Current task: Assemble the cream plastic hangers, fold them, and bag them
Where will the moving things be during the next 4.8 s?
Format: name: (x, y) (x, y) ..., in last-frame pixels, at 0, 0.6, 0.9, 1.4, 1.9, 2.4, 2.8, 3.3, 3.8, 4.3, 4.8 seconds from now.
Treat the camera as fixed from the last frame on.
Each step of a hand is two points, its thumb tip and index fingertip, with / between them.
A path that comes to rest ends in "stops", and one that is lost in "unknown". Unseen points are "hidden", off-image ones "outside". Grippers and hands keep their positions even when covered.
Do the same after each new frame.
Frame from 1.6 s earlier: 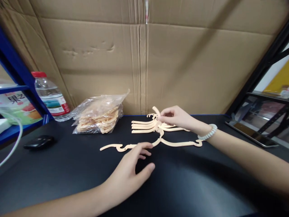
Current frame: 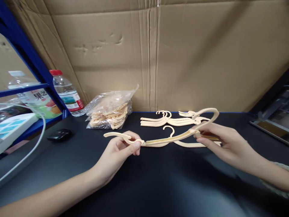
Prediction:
cream plastic hanger body: (195, 130) (195, 141) (194, 143) (194, 145) (194, 150) (191, 150) (190, 128) (175, 139) (173, 141) (173, 138) (175, 138)
cream hanger end piece: (126, 139) (129, 140) (130, 141) (129, 142) (128, 140) (126, 140) (125, 145) (126, 155) (127, 149) (131, 141) (133, 142)
left hand: (143, 141)/(140, 144) (143, 151)/(140, 153) (144, 153)/(140, 155) (145, 154)/(138, 156) (145, 154)/(136, 154) (144, 150)/(134, 152) (146, 151)/(137, 156) (157, 210)/(171, 193) (154, 192)/(164, 169) (152, 182)/(162, 162) (144, 153)/(151, 141)
right hand: (198, 138)/(193, 136) (199, 145)/(190, 142) (200, 148)/(192, 144) (200, 150)/(192, 147) (203, 152)/(190, 149) (198, 156)/(189, 152) (196, 141)/(192, 129) (185, 148)/(177, 141) (186, 148)/(176, 143) (189, 143)/(181, 139) (192, 141)/(185, 133)

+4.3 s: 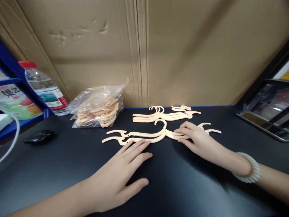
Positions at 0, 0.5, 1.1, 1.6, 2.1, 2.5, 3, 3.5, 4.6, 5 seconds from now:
cream hanger end piece: (120, 139) (123, 140) (126, 140) (126, 139) (127, 139) (127, 139) (127, 139) (122, 139) (122, 139) hidden
cream hanger end piece: (181, 109) (181, 109) (181, 109) (181, 109) (181, 109) (181, 109) (181, 109) (181, 109) (168, 120) (131, 140)
left hand: (144, 179)/(154, 158) (136, 151)/(143, 137) (131, 142)/(138, 134) (132, 142)/(135, 133) (132, 142)/(135, 133) (132, 142)/(134, 133) (133, 144)/(137, 133) (139, 161)/(150, 162) (148, 154)/(148, 131) (141, 144)/(141, 149)
right hand: (181, 137)/(173, 134) (184, 135)/(177, 128) (199, 133)/(194, 128) (199, 132)/(194, 127) (206, 132)/(197, 123) (206, 131)/(197, 123) (204, 123)/(199, 119) (192, 107)/(190, 108) (168, 120)/(167, 124) (154, 126)/(152, 131)

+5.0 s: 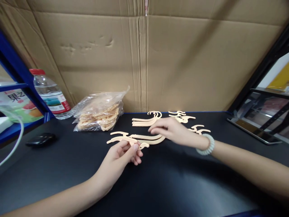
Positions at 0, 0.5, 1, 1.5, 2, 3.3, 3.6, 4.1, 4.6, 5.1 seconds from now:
cream plastic hanger body: (157, 121) (158, 117) (177, 120) (183, 131) (182, 134) (169, 134) (170, 124) (173, 118) (166, 134) (166, 138)
cream hanger end piece: (131, 142) (128, 141) (117, 138) (119, 137) (120, 137) (115, 137) (112, 140) (123, 129) (121, 145) (122, 144)
left hand: (140, 144)/(141, 150) (141, 145)/(136, 150) (135, 141)/(133, 142) (135, 145)/(132, 145) (135, 145)/(131, 147) (133, 145)/(123, 146) (134, 143)/(126, 145) (140, 158)/(140, 161) (140, 180)/(152, 174) (139, 180)/(152, 174)
right hand: (152, 129)/(150, 133) (168, 122)/(171, 124) (185, 127)/(181, 126) (186, 133)/(181, 133) (186, 135)/(180, 135) (182, 141)/(175, 139) (182, 137)/(177, 136) (179, 134)/(177, 134) (178, 144)/(175, 146) (182, 143)/(179, 146)

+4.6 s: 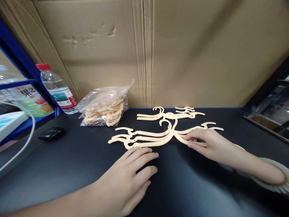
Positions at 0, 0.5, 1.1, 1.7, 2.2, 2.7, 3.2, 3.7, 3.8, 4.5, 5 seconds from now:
cream plastic hanger: (170, 131) (170, 131) (170, 131) (170, 126) stops
cream plastic hanger body: (171, 134) (171, 134) (171, 134) (172, 129) stops
cream hanger end piece: (126, 137) (126, 137) (126, 137) (130, 132) stops
cream hanger end piece: (125, 142) (126, 141) (127, 140) (130, 135) stops
left hand: (145, 179)/(158, 174) (144, 179)/(158, 174) (145, 177)/(158, 164) (146, 169)/(155, 156) (147, 168)/(155, 155) (148, 168)/(155, 155) (149, 168)/(155, 155) (149, 168)/(155, 155) (149, 168)/(155, 156) (148, 168)/(155, 156) (147, 170)/(155, 158)
right hand: (186, 142)/(183, 144) (191, 141)/(187, 144) (182, 146)/(177, 131) (184, 138)/(177, 126) (183, 136)/(176, 125) unknown

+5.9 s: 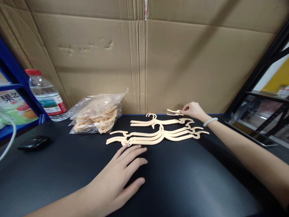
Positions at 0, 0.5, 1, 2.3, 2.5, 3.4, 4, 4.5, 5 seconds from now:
cream plastic hanger body: (155, 122) (155, 122) (155, 122) (179, 128) (180, 132) (181, 141) (180, 143) (175, 142) (171, 142)
cream hanger end piece: (177, 112) (151, 126) (133, 144) (125, 139) (122, 140) (123, 140) (125, 142) (122, 142) (117, 140)
left hand: (140, 176)/(148, 167) (144, 153)/(144, 144) (141, 147)/(137, 153) (137, 148)/(137, 149) (137, 148)/(135, 151) (137, 151)/(134, 152) (139, 154)/(132, 157) (138, 154)/(128, 156) (133, 150)/(123, 152)
right hand: (181, 112)/(182, 114) (154, 135)/(157, 141) (161, 121)/(159, 124) (182, 136)/(183, 137) (181, 140)/(180, 138) (181, 142)/(181, 143) (180, 144)/(180, 144) (180, 146)/(178, 145) (178, 148)/(177, 148)

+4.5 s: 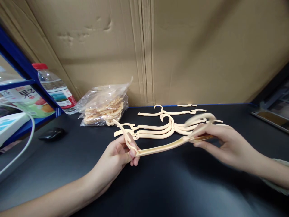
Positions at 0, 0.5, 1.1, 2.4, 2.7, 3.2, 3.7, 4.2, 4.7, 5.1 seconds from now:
cream plastic hanger body: (188, 138) (184, 137) (182, 121) (175, 132) stops
cream hanger end piece: (126, 136) (120, 134) (119, 139) (127, 138) stops
left hand: (144, 151)/(134, 151) (139, 145)/(128, 147) (140, 140)/(135, 144) (150, 182)/(160, 164) (149, 180)/(160, 164) (149, 180)/(160, 165) (148, 180)/(159, 163) (149, 177)/(159, 163) stops
right hand: (194, 141)/(191, 141) (192, 145)/(190, 144) (190, 138)/(189, 135) (194, 139)/(191, 140) stops

